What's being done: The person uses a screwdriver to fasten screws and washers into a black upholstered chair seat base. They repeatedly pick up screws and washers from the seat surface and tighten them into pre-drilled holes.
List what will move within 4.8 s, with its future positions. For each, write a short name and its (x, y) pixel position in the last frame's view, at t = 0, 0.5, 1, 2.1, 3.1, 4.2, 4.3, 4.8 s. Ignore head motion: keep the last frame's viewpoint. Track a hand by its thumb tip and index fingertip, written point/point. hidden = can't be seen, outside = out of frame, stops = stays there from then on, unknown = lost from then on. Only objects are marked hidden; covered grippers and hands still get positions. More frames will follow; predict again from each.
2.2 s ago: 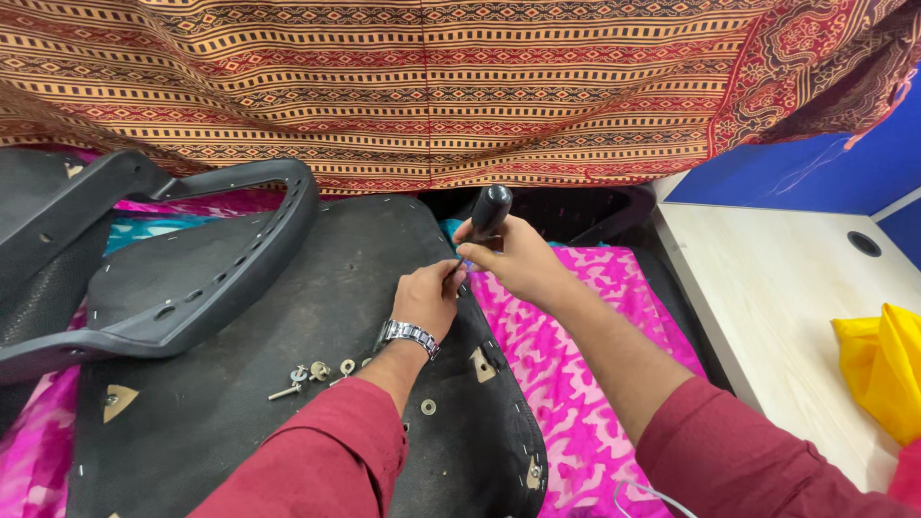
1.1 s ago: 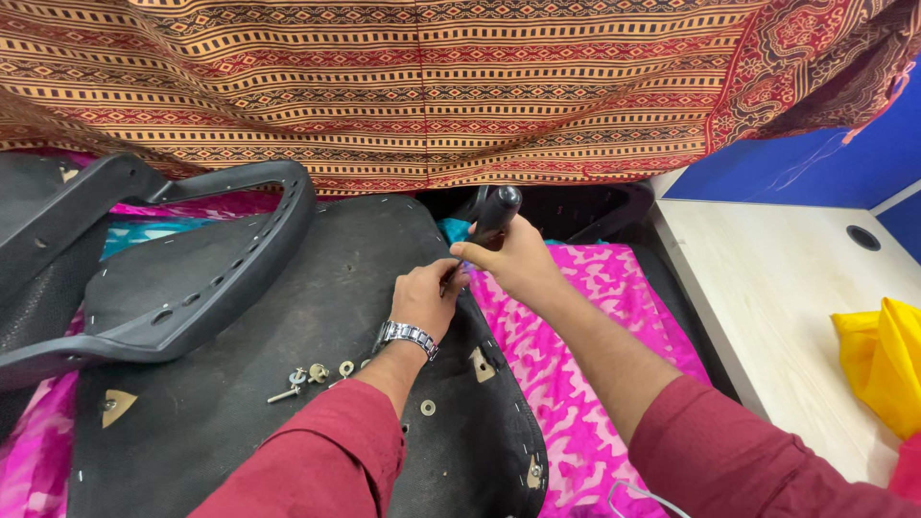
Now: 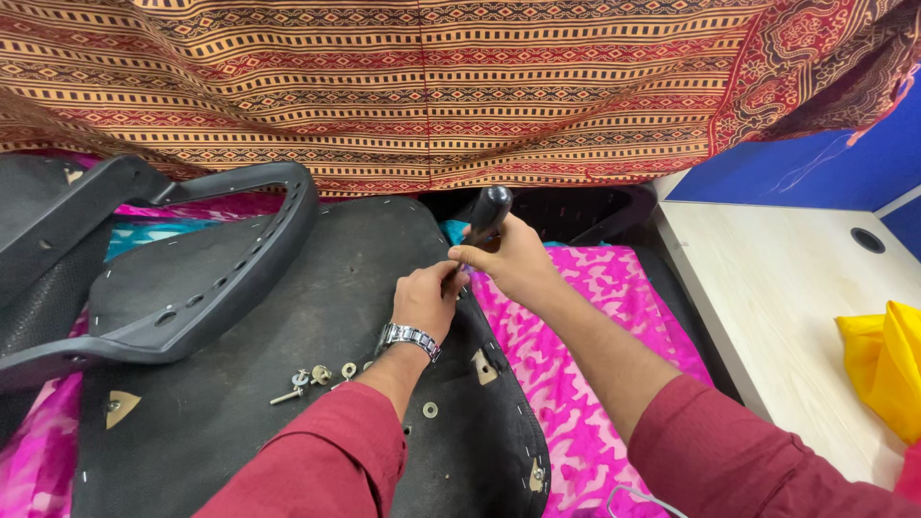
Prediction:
black-handled screwdriver: (484, 224) (485, 220) (475, 223) (483, 225) (474, 222) (469, 222) (466, 221) (456, 219)
right hand: (457, 251)/(471, 235) (455, 248)/(466, 222) (450, 254)/(457, 237) (455, 254)/(463, 237) (460, 253)/(458, 232) (456, 252)/(467, 227) (452, 252)/(457, 224) (446, 252)/(448, 227)

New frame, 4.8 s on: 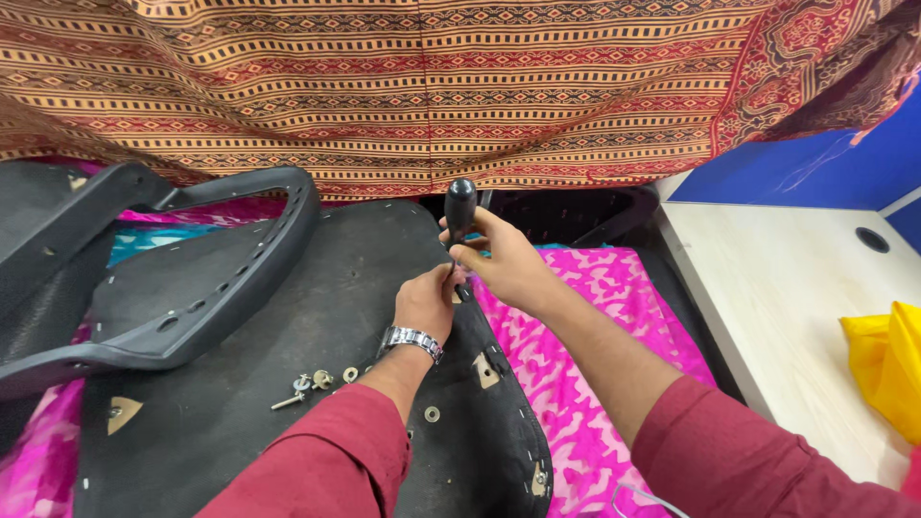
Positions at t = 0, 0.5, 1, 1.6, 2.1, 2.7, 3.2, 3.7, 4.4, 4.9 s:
black-handled screwdriver: (459, 222) (461, 219) (473, 226) (470, 223) (471, 219) (493, 226) (490, 239) (544, 232) (491, 323) (485, 349)
black upholstered chair seat base: (311, 376) (311, 376) (311, 376) (311, 376) (311, 376) (311, 376) (311, 376) (311, 376) (344, 415) (308, 412)
left hand: (458, 272)/(457, 276) (456, 270)/(459, 268) (461, 271)/(458, 268) (459, 274)/(457, 269) (460, 272)/(462, 270) (455, 282)/(463, 269) (453, 278)/(455, 272) (452, 303)/(449, 282) (307, 403)/(304, 378) (296, 404)/(304, 383)
right hand: (450, 255)/(451, 230) (452, 249)/(453, 224) (458, 256)/(457, 233) (456, 251)/(464, 228) (457, 251)/(460, 233) (460, 251)/(482, 240) (466, 261)/(469, 248) (511, 239)/(522, 237) (472, 335)/(479, 341) (471, 366)/(486, 365)

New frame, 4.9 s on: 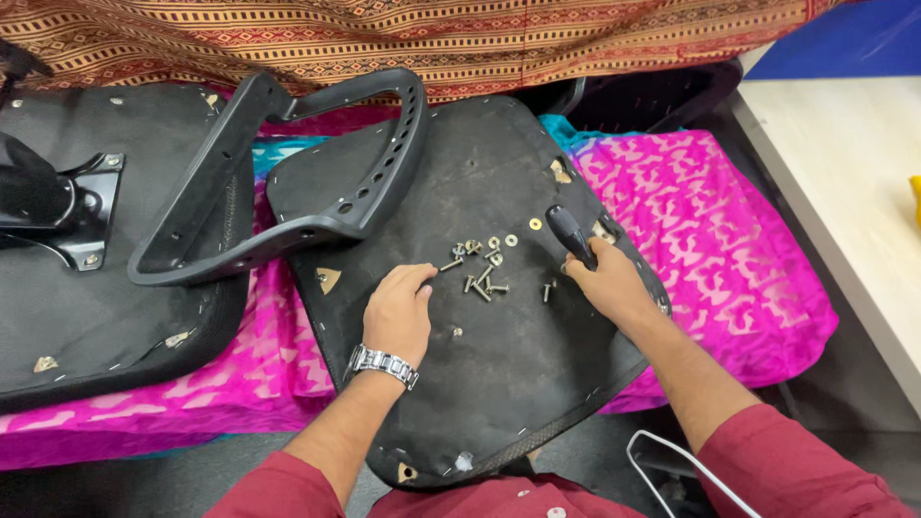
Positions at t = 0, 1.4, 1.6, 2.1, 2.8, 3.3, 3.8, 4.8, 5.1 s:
black-handled screwdriver: (578, 245) (563, 285) (575, 282) (576, 279) (567, 286) (583, 283) (598, 278) (578, 276) (587, 275)
left hand: (426, 291)/(431, 274) (387, 275)/(385, 252) (415, 293)/(408, 264) (477, 319)/(480, 289) (544, 313)/(534, 303) (512, 349)/(508, 343) (452, 340)/(449, 326) (553, 290)/(555, 284) (553, 289)/(551, 285)
right hand: (568, 259)/(577, 260) (546, 291)/(549, 300) (559, 284)/(560, 296) (555, 293)/(563, 293) (547, 298)/(553, 302) (567, 286)/(564, 291) (578, 278)/(575, 283) (567, 293)/(565, 293) (572, 289)/(567, 286)

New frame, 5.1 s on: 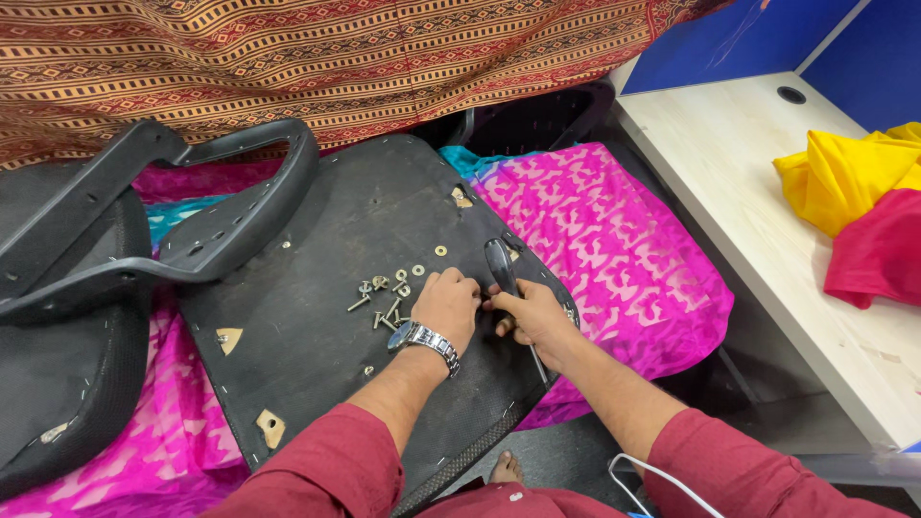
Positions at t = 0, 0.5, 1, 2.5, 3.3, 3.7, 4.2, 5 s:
black-handled screwdriver: (507, 282) (494, 281) (481, 284) (482, 290) (521, 236) (510, 240) (501, 243) (502, 244)
right hand: (494, 298)/(490, 295) (485, 300)/(479, 296) (474, 301)/(476, 307) (480, 307)/(488, 312) (502, 237)/(497, 244) (492, 244)/(490, 245) (482, 253)/(480, 249) (483, 255)/(479, 249)

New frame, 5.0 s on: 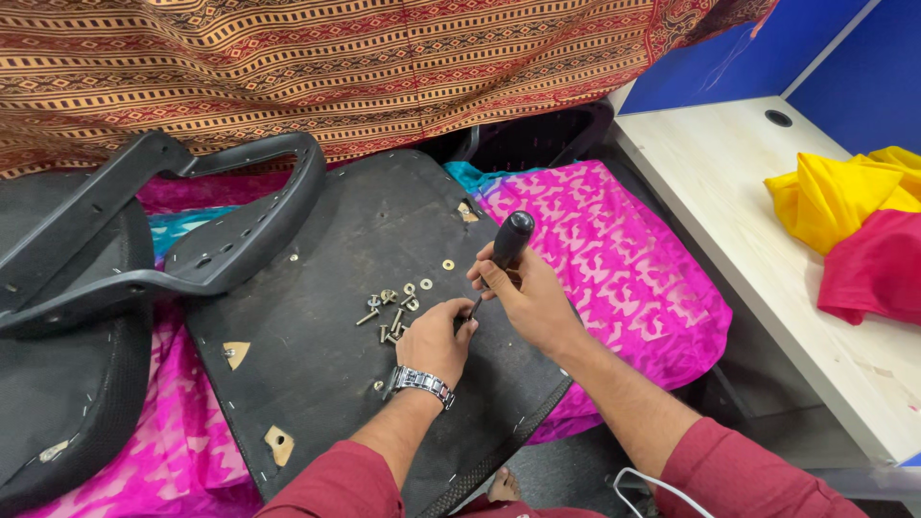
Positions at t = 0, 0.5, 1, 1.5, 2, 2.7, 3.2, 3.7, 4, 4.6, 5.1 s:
black-handled screwdriver: (502, 253) (491, 253) (489, 258) (486, 253) (487, 260) (483, 253) (486, 257) (480, 264) (492, 259) (479, 258) (486, 255)
right hand: (484, 264)/(480, 258) (474, 276)/(476, 260) (467, 284)/(478, 259) (468, 287)/(473, 254) (465, 290)/(460, 270) (468, 288)/(462, 263) (464, 289)/(473, 267) (463, 299)/(461, 273) (466, 292)/(470, 270) (462, 290)/(469, 267) (465, 291)/(463, 272)

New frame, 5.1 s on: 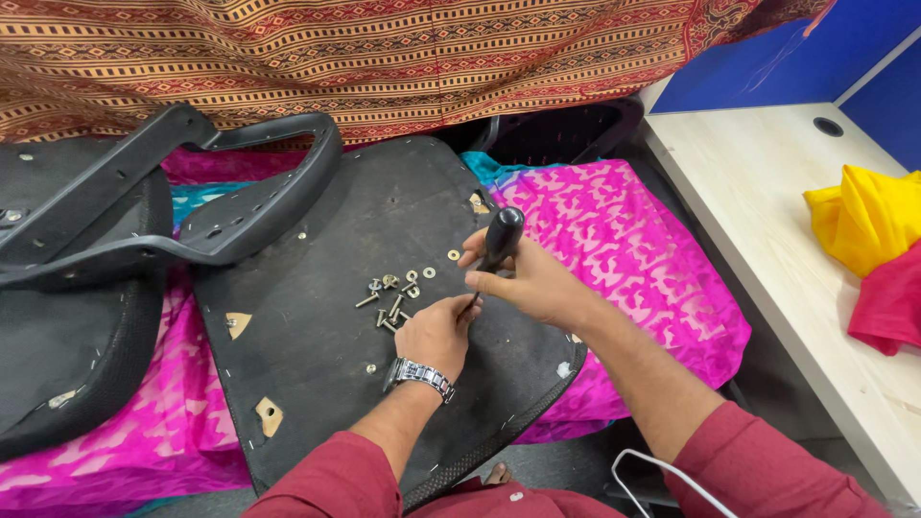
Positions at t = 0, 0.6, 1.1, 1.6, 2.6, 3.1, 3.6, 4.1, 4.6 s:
black-handled screwdriver: (497, 246) (493, 249) (477, 236) (501, 247) (499, 247) (508, 250) (515, 241) (508, 283) (509, 280)
left hand: (476, 305)/(474, 298) (481, 306)/(474, 299) (479, 304)/(473, 297) (479, 308)/(472, 297) (478, 306)/(472, 296) (476, 307)/(471, 298) (475, 314)/(473, 295) (396, 332)/(402, 322) (375, 326)/(378, 313)
right hand: (471, 281)/(472, 261) (467, 280)/(475, 263) (471, 274)/(466, 245) (471, 278)/(479, 265) (471, 280)/(480, 265) (473, 278)/(486, 266) (480, 254)/(491, 250) (485, 287)/(495, 299) (489, 287)/(502, 297)

